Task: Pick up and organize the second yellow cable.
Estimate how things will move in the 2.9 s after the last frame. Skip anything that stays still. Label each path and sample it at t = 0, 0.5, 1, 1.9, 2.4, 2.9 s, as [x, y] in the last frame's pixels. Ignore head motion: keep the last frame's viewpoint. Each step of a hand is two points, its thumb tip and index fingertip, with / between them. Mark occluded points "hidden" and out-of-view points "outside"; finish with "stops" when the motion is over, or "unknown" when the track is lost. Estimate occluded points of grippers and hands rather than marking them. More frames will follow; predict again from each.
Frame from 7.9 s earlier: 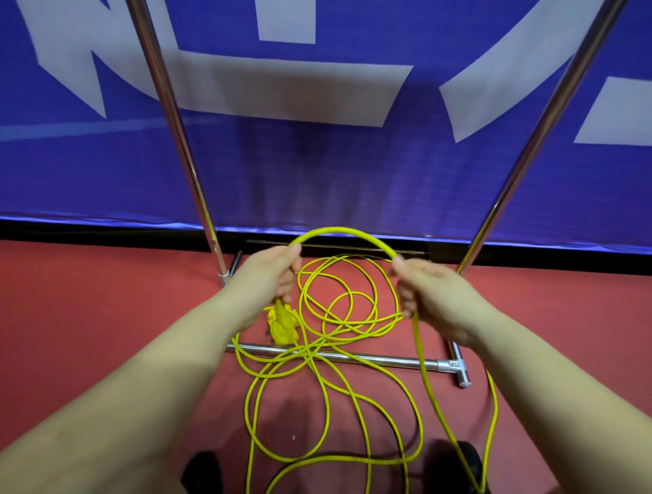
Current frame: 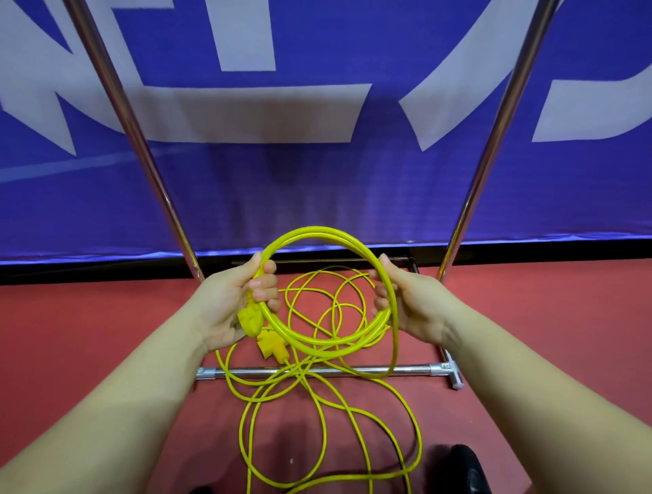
yellow extension cable: [316, 326] [313, 333] [284, 309] [312, 336] [318, 346] [304, 354]
right hand: [375, 258]/[368, 280] [376, 273]/[372, 296] [367, 320]/[374, 313] [355, 259]/[373, 270] [331, 295]/[348, 299] [373, 284]/[374, 284]

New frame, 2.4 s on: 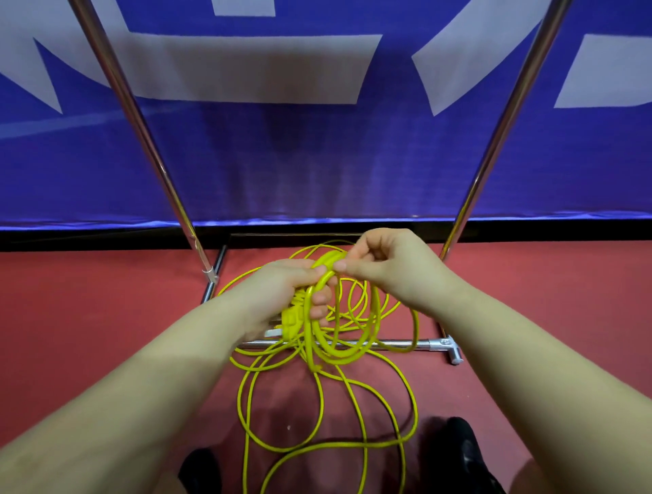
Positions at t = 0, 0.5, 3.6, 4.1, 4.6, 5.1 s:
yellow extension cable: [316, 316] [302, 324] [287, 295] [313, 307] [299, 304] [321, 320]
left hand: [321, 269]/[321, 280] [296, 272]/[294, 283] [260, 225]/[266, 241] [326, 252]/[328, 264] [279, 242]/[281, 255] [328, 270]/[334, 283]
right hand: [330, 263]/[349, 267] [376, 252]/[377, 251] [375, 281]/[380, 287] [335, 267]/[335, 251] [381, 228]/[388, 224] [350, 257]/[357, 260]

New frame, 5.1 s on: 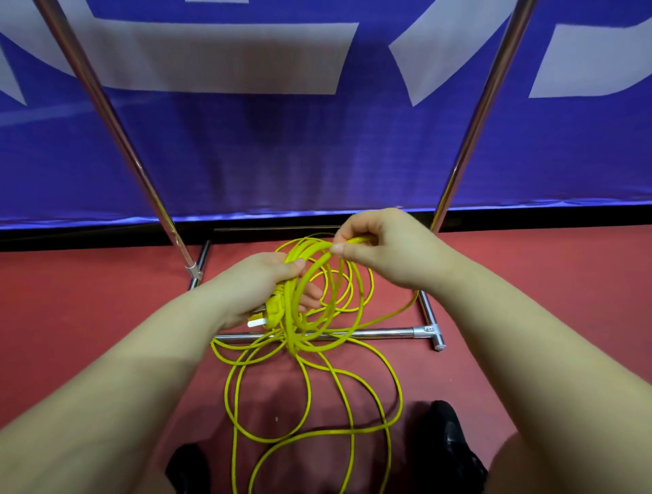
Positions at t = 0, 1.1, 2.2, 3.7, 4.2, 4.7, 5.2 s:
yellow extension cable: [301, 311] [295, 313] [282, 286] [271, 285] [265, 297] [281, 297] [298, 312]
left hand: [307, 261]/[313, 274] [304, 259]/[307, 273] [234, 206]/[243, 214] [256, 229]/[265, 230] [275, 247]/[280, 254] [286, 243]/[287, 261] [318, 260]/[316, 270]
right hand: [327, 247]/[335, 250] [322, 244]/[330, 248] [376, 302]/[382, 307] [339, 234]/[345, 234] [330, 292]/[336, 309] [350, 235]/[357, 243] [339, 249]/[343, 251]

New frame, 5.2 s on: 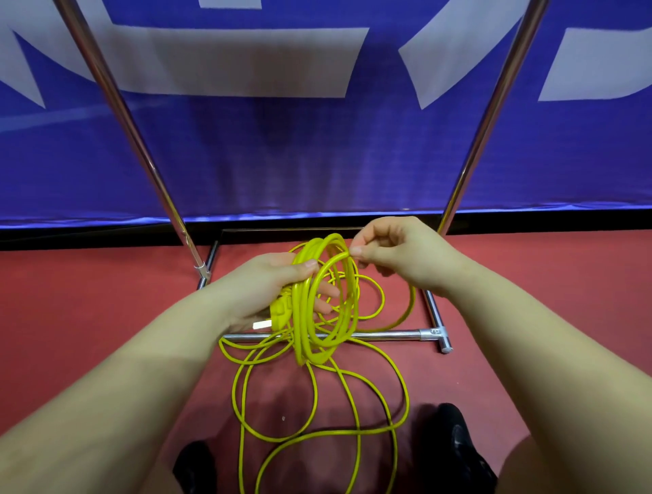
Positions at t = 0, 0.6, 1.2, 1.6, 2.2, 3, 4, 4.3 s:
yellow extension cable: [309, 311] [311, 319] [284, 288] [306, 294] [305, 294] [268, 277] [274, 291] [271, 297]
left hand: [329, 260]/[326, 270] [339, 275]/[331, 283] [274, 221]/[274, 238] [324, 264]/[335, 261] [320, 255]/[325, 258] [242, 215]/[255, 221] [268, 232]/[274, 240] [284, 247]/[289, 251]
right hand: [350, 250]/[354, 252] [338, 255]/[375, 264] [353, 275]/[356, 273] [357, 215]/[353, 223] [333, 224]/[342, 245] [326, 322]/[327, 333] [362, 249]/[369, 250] [362, 315]/[361, 320]

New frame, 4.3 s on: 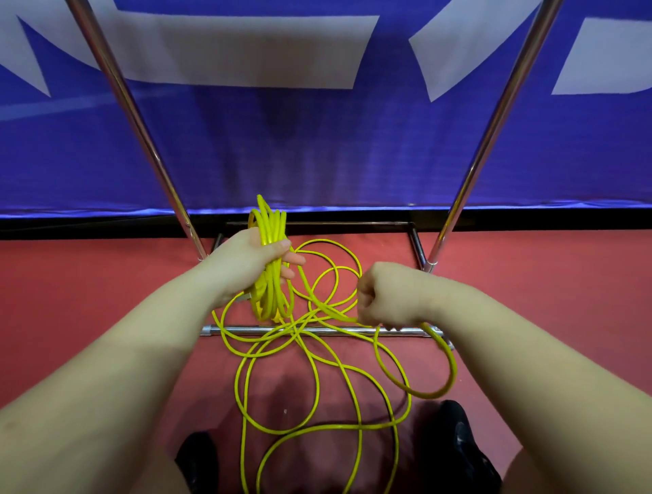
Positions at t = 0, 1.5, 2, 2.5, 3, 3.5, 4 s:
yellow extension cable: [275, 290] [307, 296] [313, 307] [298, 298] [282, 279] [310, 291] [299, 282]
left hand: [289, 240]/[294, 244] [313, 244]/[317, 260] unknown
right hand: [367, 310]/[366, 315] [373, 220]/[376, 222] [339, 243]/[348, 245] [359, 285]/[381, 301] [355, 248]/[360, 256] [380, 206]/[374, 216] [319, 290]/[319, 293]

